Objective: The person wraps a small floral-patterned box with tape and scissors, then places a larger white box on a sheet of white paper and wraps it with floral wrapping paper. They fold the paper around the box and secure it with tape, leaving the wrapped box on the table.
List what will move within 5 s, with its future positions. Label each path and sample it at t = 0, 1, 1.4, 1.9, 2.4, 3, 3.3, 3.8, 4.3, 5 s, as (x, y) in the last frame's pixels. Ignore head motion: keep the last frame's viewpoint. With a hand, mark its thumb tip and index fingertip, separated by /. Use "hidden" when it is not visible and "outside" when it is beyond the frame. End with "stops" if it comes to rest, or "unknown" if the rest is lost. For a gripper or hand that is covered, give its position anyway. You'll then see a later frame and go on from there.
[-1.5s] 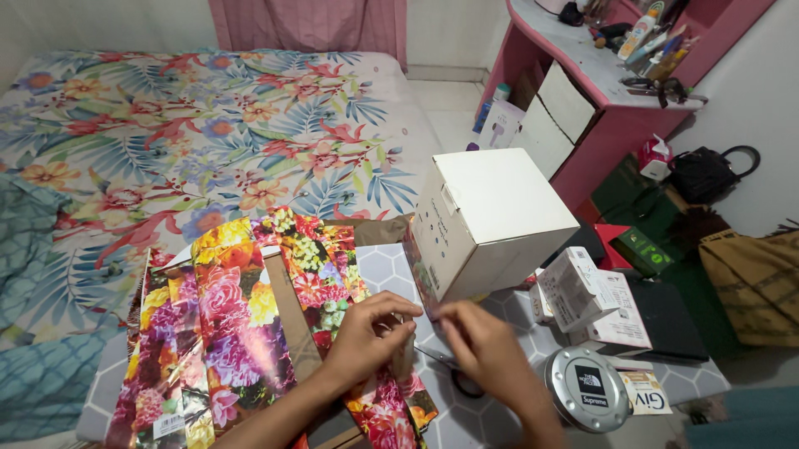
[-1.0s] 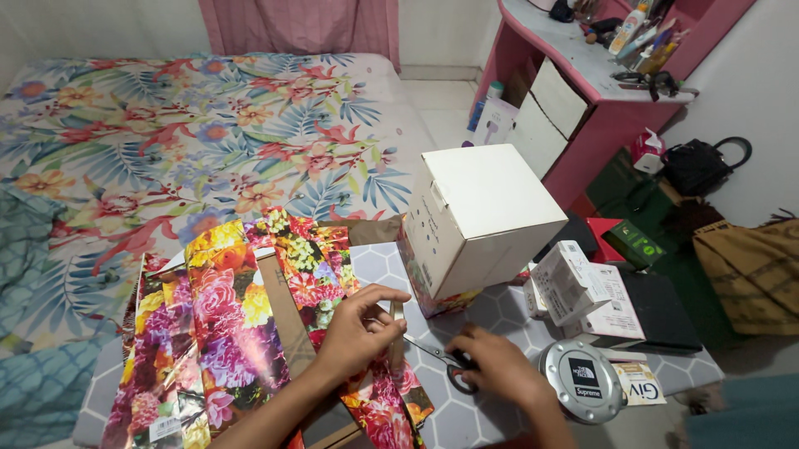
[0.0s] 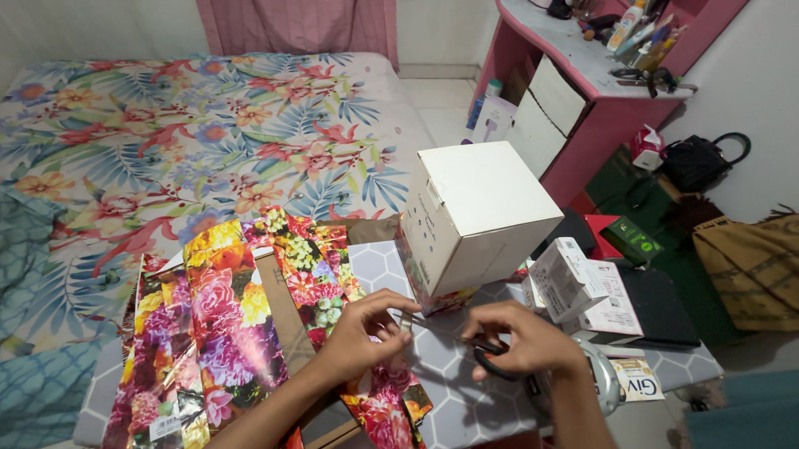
roll of clear tape: (403, 339) (405, 346) (401, 336) (407, 336) (402, 327) (400, 324) (399, 326) (401, 322) (407, 313) (406, 309)
scissors with black and red handles: (481, 347) (466, 344) (484, 354) (464, 365) stops
left hand: (408, 338)/(417, 313) (412, 347)/(426, 323) (407, 340)/(393, 274) (411, 342)/(389, 278) (407, 340)/(392, 283) (406, 337)/(388, 282) (406, 338)/(391, 282) (407, 337)/(388, 281) (408, 335)/(386, 280) (407, 336)/(393, 293)
right hand: (476, 377)/(475, 342) (466, 376)/(469, 342) (481, 382)/(484, 350) (438, 320)/(439, 303) (447, 298)/(450, 303) (515, 229)/(513, 247) (516, 233)/(511, 252) (498, 273)/(487, 273) (422, 335)/(425, 306) (418, 327)/(422, 311)

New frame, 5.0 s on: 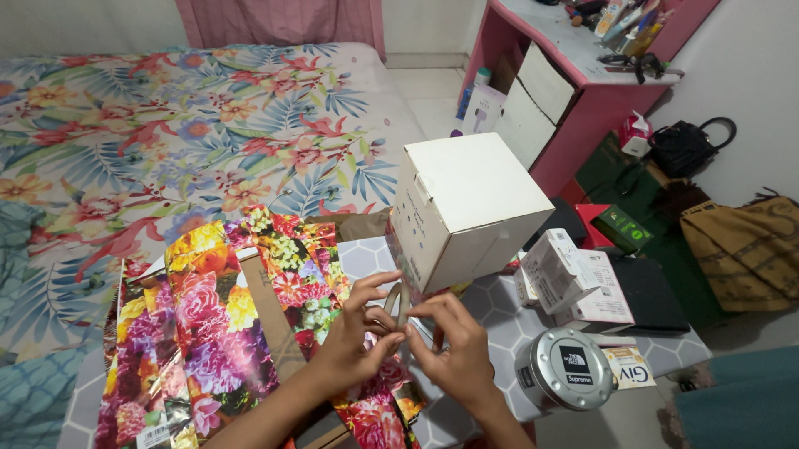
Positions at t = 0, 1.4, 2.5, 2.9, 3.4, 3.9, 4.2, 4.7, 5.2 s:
roll of clear tape: (396, 309) (390, 340) (388, 334) (390, 340) (393, 344) (392, 341) (392, 339) (401, 345) (399, 331)
scissors with black and red handles: (431, 337) hidden (486, 371) (472, 346) (459, 347) (465, 353) (454, 369) (473, 381) (473, 381)
left hand: (398, 336)/(382, 293) (401, 333)/(405, 314) (395, 328)/(401, 302) (399, 336)/(408, 308) (401, 341)/(411, 314) (401, 346)/(405, 289) (399, 342)/(371, 264) (403, 352)/(377, 272) (403, 344)/(366, 263)
right hand: (409, 328)/(412, 311) (412, 302)/(414, 292) (485, 396)/(480, 361) (467, 370)/(464, 334) (454, 379)/(456, 337) (465, 383)/(466, 343) (470, 378)/(456, 346) (414, 296)/(415, 296) (534, 226)/(529, 233)

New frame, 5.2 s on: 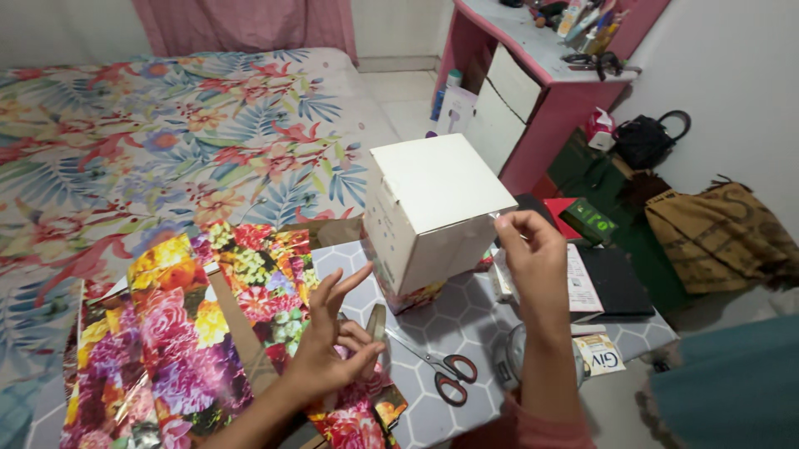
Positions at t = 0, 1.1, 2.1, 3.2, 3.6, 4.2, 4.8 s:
left hand: (378, 346)/(337, 267) (374, 341)/(337, 268) (374, 337)/(335, 267) (376, 340)/(379, 321) (374, 343)/(376, 308) (382, 354)/(377, 319) (380, 347)/(384, 318)
right hand: (501, 223)/(497, 229) (507, 223)/(496, 240) (515, 206)/(515, 246) (386, 331)/(387, 315) (384, 324)/(388, 319) (386, 321)/(390, 316) (401, 310)/(398, 301)

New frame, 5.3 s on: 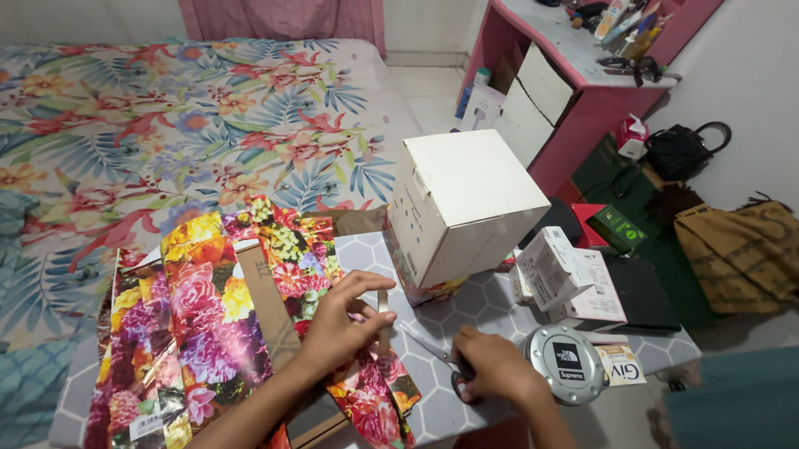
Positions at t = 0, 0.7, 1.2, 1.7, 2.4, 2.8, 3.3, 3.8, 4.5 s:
roll of clear tape: (383, 319) (388, 327) (391, 338) (398, 345) (422, 358) stops
scissors with black and red handles: (451, 360) (462, 347) (454, 341) (473, 370) stops
floral wrapping paper sheet: (232, 324) (232, 324) (232, 324) (232, 324) (232, 324) (232, 324) (228, 361) (230, 357) (242, 357)
left hand: (391, 318)/(394, 288) (396, 332)/(405, 300) (401, 349)/(414, 299) (396, 340)/(397, 274) (381, 327)/(382, 274) (343, 284)/(324, 252) (238, 235)/(230, 231) (277, 406)/(231, 389) (273, 400)/(273, 396)
right hand: (468, 394)/(463, 360) (449, 375)/(458, 335) (450, 369)/(452, 336) (444, 347)/(450, 325) (420, 299)/(414, 290) (388, 305)/(382, 311) (289, 395)/(309, 340) (308, 366)/(316, 337) (313, 369)/(311, 340)

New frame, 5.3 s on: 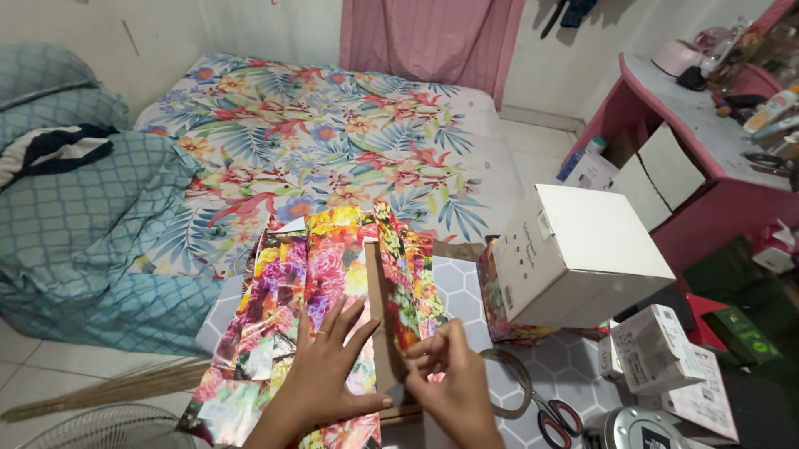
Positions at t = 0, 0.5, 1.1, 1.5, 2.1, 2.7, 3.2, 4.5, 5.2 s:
left hand: (390, 405)/(376, 318) (371, 366)/(361, 333) (369, 362)/(388, 320) (368, 365)/(390, 338) (369, 363)/(380, 323) (372, 359)/(362, 319) (370, 360)/(379, 329) (372, 364)/(378, 341) (372, 364)/(377, 342)
right hand: (410, 364)/(435, 349) (384, 374)/(404, 358) (383, 395)/(402, 372) (422, 366)/(415, 354) (390, 297)/(376, 275) (377, 299)/(381, 294) (388, 316)/(380, 296) (379, 241)/(373, 246) (372, 257)/(380, 254)

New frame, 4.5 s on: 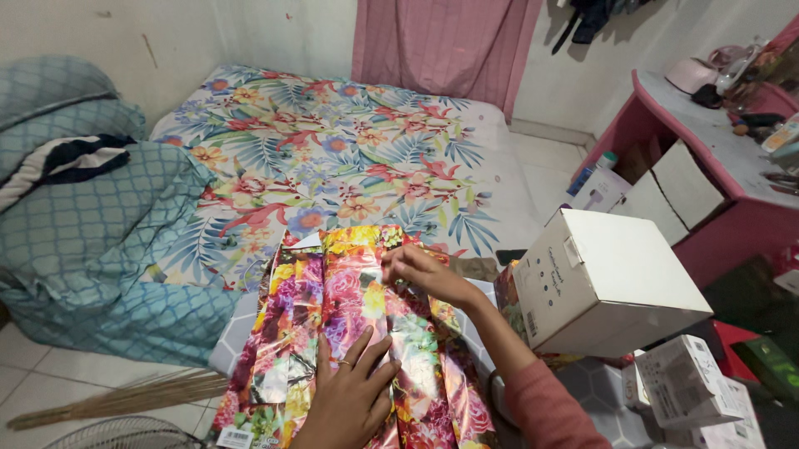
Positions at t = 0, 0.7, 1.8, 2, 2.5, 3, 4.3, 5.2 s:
left hand: (387, 392)/(392, 367) (387, 392)/(392, 369) (387, 389)/(391, 366) (387, 390)/(393, 365) (386, 392)/(390, 369) (386, 393)/(392, 370) (379, 388)/(389, 359) (369, 378)/(382, 348)
right hand: (396, 263)/(389, 268) (387, 279)/(395, 276) (387, 272)/(375, 268) (385, 270)/(376, 269) (382, 268)/(377, 267) (386, 269)/(389, 262) (432, 292)/(435, 272) (629, 306)/(642, 307)

